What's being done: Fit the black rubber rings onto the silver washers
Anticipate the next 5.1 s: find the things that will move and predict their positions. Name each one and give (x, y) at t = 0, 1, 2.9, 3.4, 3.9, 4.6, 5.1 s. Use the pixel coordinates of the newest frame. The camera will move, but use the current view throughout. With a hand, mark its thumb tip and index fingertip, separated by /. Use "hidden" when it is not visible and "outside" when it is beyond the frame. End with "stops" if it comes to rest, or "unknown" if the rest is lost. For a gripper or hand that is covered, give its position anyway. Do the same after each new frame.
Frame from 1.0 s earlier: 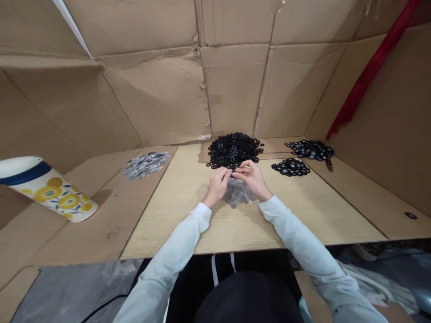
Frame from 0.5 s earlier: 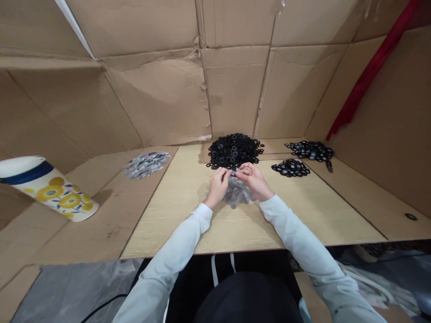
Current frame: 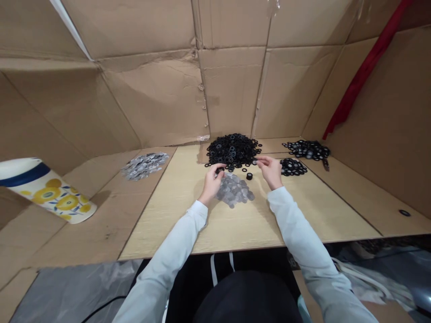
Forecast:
black rubber ring: (219, 170) (228, 176) (222, 172) (223, 172) (223, 173) (228, 173) (230, 173)
left hand: (224, 171)/(226, 167) (230, 178)/(225, 165) (222, 171)/(222, 172) (223, 172)/(223, 173) (222, 172)/(223, 173) (229, 173)/(228, 174) (231, 173)/(230, 176)
right hand: (254, 163)/(254, 160) (229, 181)/(225, 175) unknown

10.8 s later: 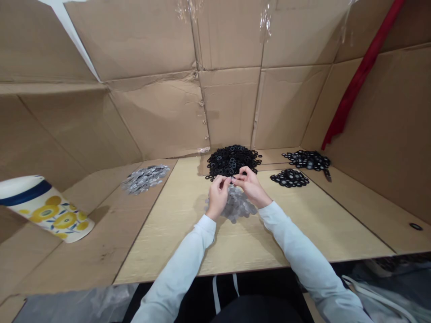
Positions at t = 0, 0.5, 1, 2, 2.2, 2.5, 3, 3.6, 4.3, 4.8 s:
right hand: (231, 180)/(241, 174) (233, 183)/(238, 177) (232, 184)/(238, 178) (232, 184)/(241, 179) (233, 184)/(242, 178) (233, 182)/(243, 177) (233, 183)/(243, 177) (241, 173)/(242, 175) (234, 181)/(235, 178) (234, 182)/(235, 179)

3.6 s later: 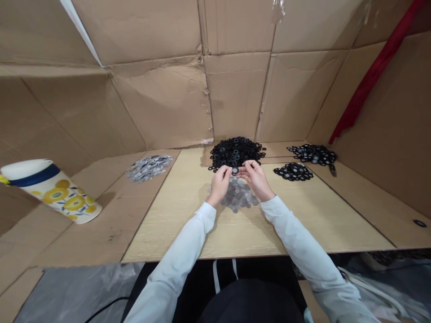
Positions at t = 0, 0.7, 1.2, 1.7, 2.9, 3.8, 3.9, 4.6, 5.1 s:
black rubber ring: (235, 170) (235, 171) (235, 172) (234, 171) (236, 175) (254, 176) stops
silver washer: (235, 170) (235, 171) (235, 172) (234, 171) (236, 175) (254, 176) stops
left hand: (232, 169)/(233, 175) (232, 169)/(233, 175) (233, 171)/(236, 176) (232, 170)/(234, 175) (238, 177)/(235, 177) (234, 181)/(232, 174) (234, 182)/(232, 174) (235, 186)/(237, 178) (235, 187)/(238, 179)
right hand: (244, 163)/(245, 166) (237, 171)/(237, 169) (237, 172)/(238, 170) (235, 175)/(234, 168) (235, 179)/(235, 168) (251, 181)/(249, 171) (252, 182)/(249, 171) (254, 181)/(250, 179) (255, 182)/(250, 182)

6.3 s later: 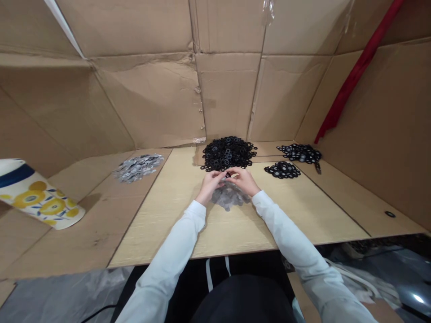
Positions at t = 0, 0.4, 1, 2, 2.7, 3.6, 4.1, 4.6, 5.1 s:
black rubber ring: (227, 174) (216, 171) (221, 174) (227, 176) stops
left hand: (227, 174)/(226, 175) (217, 171)/(217, 172) (221, 174)/(221, 174) (229, 176)/(228, 177) (229, 176)/(230, 181) (229, 173)/(229, 178) (228, 171)/(230, 176) (228, 172)/(229, 177) (227, 171)/(227, 181)
right hand: (226, 180)/(224, 173) (226, 187)/(224, 181) (231, 180)/(226, 177) (229, 175)/(230, 175) (230, 175)/(231, 169) (229, 175)/(235, 168) (229, 172)/(231, 166) (228, 172)/(230, 177) (227, 174)/(229, 176)

